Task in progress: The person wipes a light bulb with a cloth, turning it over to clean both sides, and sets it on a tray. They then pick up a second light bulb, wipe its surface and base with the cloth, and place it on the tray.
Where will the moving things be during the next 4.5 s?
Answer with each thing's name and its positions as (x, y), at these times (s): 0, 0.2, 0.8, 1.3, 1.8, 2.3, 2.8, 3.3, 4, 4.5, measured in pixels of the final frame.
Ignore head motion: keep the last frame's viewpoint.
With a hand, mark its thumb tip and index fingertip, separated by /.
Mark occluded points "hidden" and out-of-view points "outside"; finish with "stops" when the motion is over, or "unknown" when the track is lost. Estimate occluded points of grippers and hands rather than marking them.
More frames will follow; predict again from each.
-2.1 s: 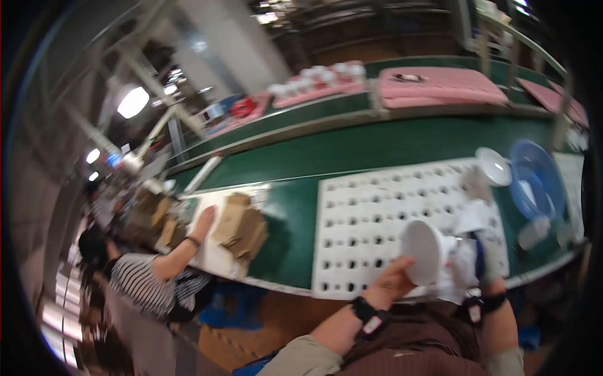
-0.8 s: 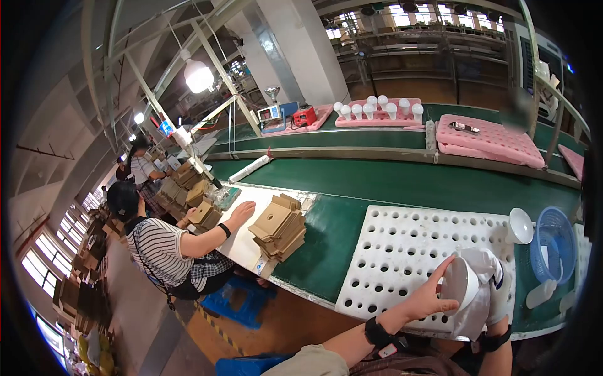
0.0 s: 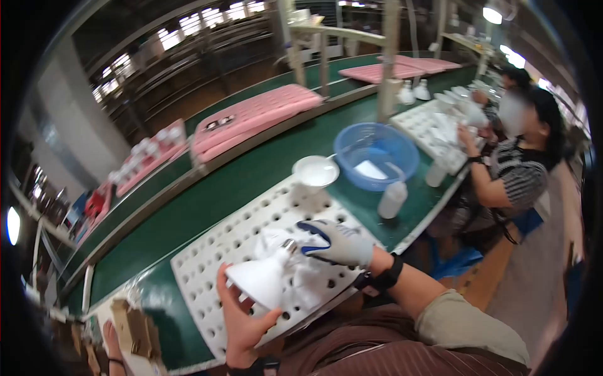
white reflector light bulb: (262, 277) (300, 260) (291, 263) (292, 264) (295, 264) (296, 271) (300, 269) (302, 274) (300, 272) (301, 268)
white rectangular sponge: (370, 170) (370, 170) (372, 169) (381, 138) (418, 180) (313, 261) (324, 254) (329, 255) (320, 269) (323, 256)
left hand: (283, 311)/(227, 265) (309, 292)/(265, 246) (301, 282)/(266, 252) (302, 281)/(267, 254) (300, 287)/(267, 251) (307, 286)/(271, 252) (307, 292)/(280, 246) (310, 297)/(280, 250) (310, 294)/(283, 247) (307, 293)/(286, 245)
right hand: (306, 253)/(305, 226) (358, 227)/(350, 207) (372, 173)/(371, 154) (388, 147)/(374, 136) (433, 192)/(399, 170) (327, 276)/(306, 256) (334, 271)/(314, 251) (341, 272)/(320, 252) (332, 280)/(311, 258) (333, 271)/(313, 251)

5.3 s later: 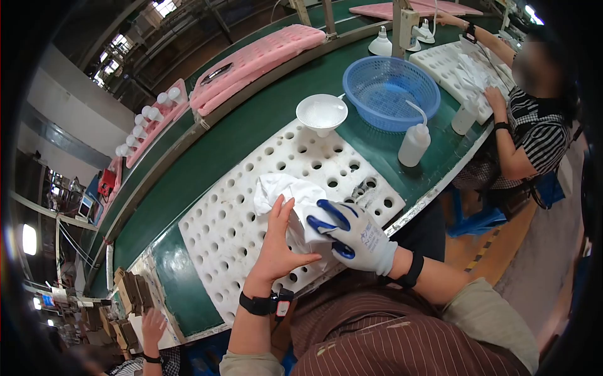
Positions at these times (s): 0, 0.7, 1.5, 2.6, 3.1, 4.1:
white reflector light bulb: (305, 229) (307, 224) (306, 218) (292, 213) (282, 216) (288, 258)
white rectangular sponge: (320, 230) (338, 215) (341, 201) (315, 200) (302, 223) (312, 210)
left hand: (318, 256)/(288, 198) (319, 254)/(288, 197) (317, 246)/(286, 189) (293, 231)/(272, 191) (250, 224)/(284, 205) (246, 253)/(298, 231)
right hand: (338, 243)/(313, 220) (350, 234)/(327, 208) (352, 224)/(332, 196) (341, 224)/(320, 197) (325, 250)/(301, 226) (328, 228)/(299, 192)

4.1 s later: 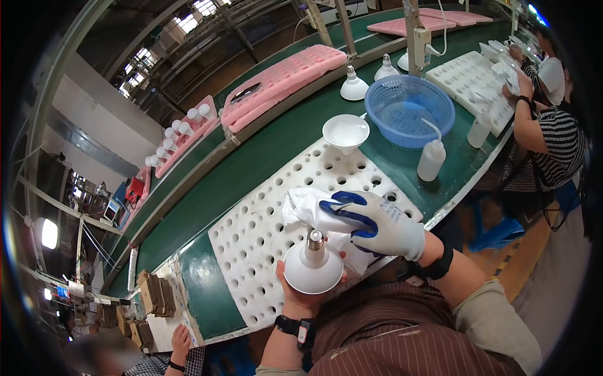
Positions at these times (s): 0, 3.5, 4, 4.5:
white rectangular sponge: (336, 221) (406, 132) stops

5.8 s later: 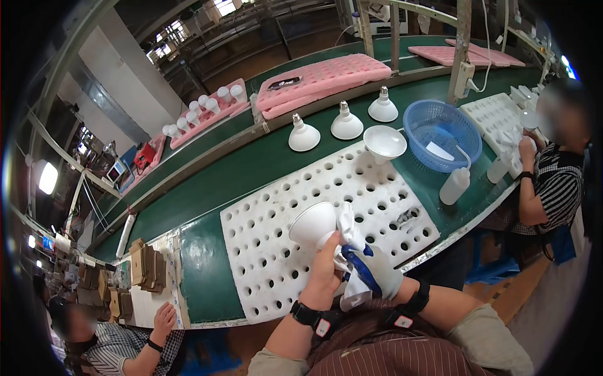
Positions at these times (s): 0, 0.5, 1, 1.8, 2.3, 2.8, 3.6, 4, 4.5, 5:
white reflector light bulb: (316, 228) (319, 242) (322, 254) (358, 242) (358, 242) (355, 242) (322, 230) (332, 235) (309, 243) (305, 254)
white cloth: (352, 252) (322, 221) (313, 245) (381, 238) (382, 201) (384, 222) (381, 220) (345, 208) (371, 222) (368, 228)
left hand: (335, 236)/(340, 231) (318, 258)/(326, 266) (323, 278)/(323, 272) (345, 265)/(336, 253) (371, 282)/(378, 276) (349, 275)/(344, 271) (305, 258)/(295, 254) (327, 257)/(321, 252) (270, 255)/(271, 250) (321, 261)/(312, 243)
right hand: (348, 252)/(340, 251) (339, 250)/(339, 206) (317, 241)/(314, 224) (379, 235)/(370, 223) (381, 230)/(381, 208) (384, 199)/(379, 199) (384, 199)/(378, 198) (340, 219)/(344, 204) (368, 204)/(367, 203) (366, 213)/(358, 204)

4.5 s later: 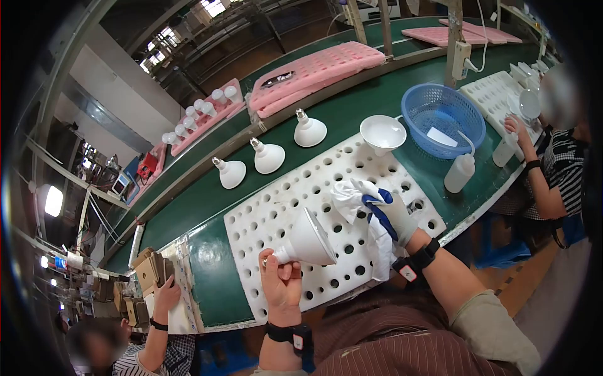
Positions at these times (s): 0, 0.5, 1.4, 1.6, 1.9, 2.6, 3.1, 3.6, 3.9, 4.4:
white reflector light bulb: (306, 243) (304, 253) (302, 235) (301, 233) (309, 227) (316, 214) (370, 211) (352, 235) stops
white cloth: (367, 218) (358, 225) (383, 234) (384, 234) (386, 234) (370, 211) stops
left hand: (269, 256)/(270, 252) (320, 260)/(311, 242) (329, 237)/(325, 239) (325, 235)/(321, 236) (318, 236)/(320, 231) (307, 230)/(316, 222) (334, 242)/(324, 219) (343, 254)/(347, 219) (335, 259)/(344, 221) (339, 248)/(340, 215)
right hand: (364, 200)/(364, 198) (359, 210)/(351, 202) (388, 203)/(390, 196) (390, 203)/(392, 195) (391, 204)/(393, 196) (372, 233)/(377, 189) (367, 247)/(364, 227) (365, 262)/(356, 240) stops

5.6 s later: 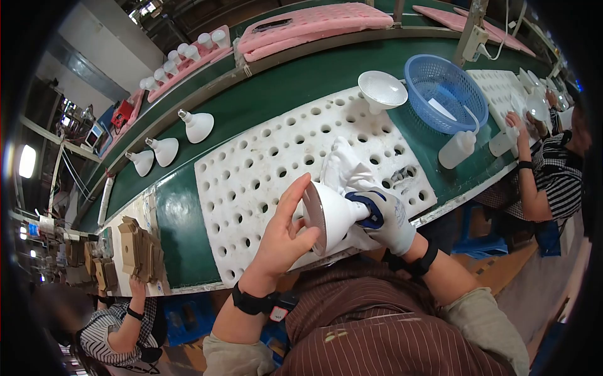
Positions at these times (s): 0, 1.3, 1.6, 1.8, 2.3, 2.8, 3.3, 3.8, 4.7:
white reflector light bulb: (331, 215) (339, 233) (331, 226) (332, 224) (339, 222) (342, 231) (311, 207) (315, 207) (296, 205)
white cloth: (347, 173) (347, 173) (347, 173) (347, 173) (347, 173) (347, 173) (362, 194) (311, 189) (373, 164)
left hand: (317, 232)/(307, 176) (317, 204)/(312, 185) (346, 246)/(298, 181) (341, 244)/(301, 179) (336, 236)/(310, 181) (304, 200)/(317, 194) (325, 234)/(274, 181) (345, 231)/(326, 185) (271, 209)/(279, 173)
right hand: (354, 221)/(352, 194) (361, 230)/(356, 203) (358, 218)/(343, 195) (356, 215)/(344, 191) (360, 210)/(351, 193) (363, 216)/(351, 197) (361, 188)/(349, 152) (319, 196)/(308, 178) (377, 145)/(375, 133)

